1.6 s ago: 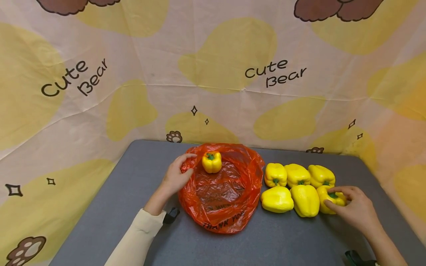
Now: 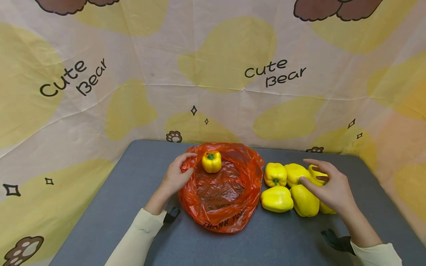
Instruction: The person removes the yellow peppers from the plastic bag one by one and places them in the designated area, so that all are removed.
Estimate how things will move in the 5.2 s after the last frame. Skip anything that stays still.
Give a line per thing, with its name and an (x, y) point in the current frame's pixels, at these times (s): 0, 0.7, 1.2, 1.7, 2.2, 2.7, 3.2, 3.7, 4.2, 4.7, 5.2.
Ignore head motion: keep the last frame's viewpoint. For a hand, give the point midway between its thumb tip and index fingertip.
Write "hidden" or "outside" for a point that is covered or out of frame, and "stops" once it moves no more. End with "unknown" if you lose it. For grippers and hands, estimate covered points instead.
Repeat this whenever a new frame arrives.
right hand: (300, 170) (262, 158) (241, 153) (225, 154) (213, 157) (210, 159) (209, 160) (208, 161) (209, 162) (210, 163) (211, 165)

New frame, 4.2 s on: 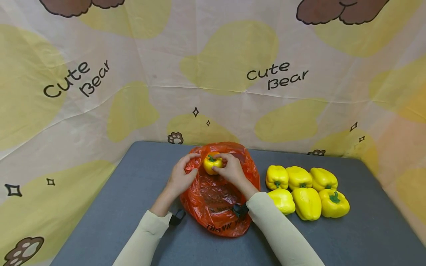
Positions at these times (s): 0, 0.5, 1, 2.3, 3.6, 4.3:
yellow bell pepper: (214, 164) (214, 165) (215, 167) (231, 174) (267, 219) (265, 224)
right hand: (210, 163) (212, 165) (212, 167) (233, 176) (271, 220) (268, 228)

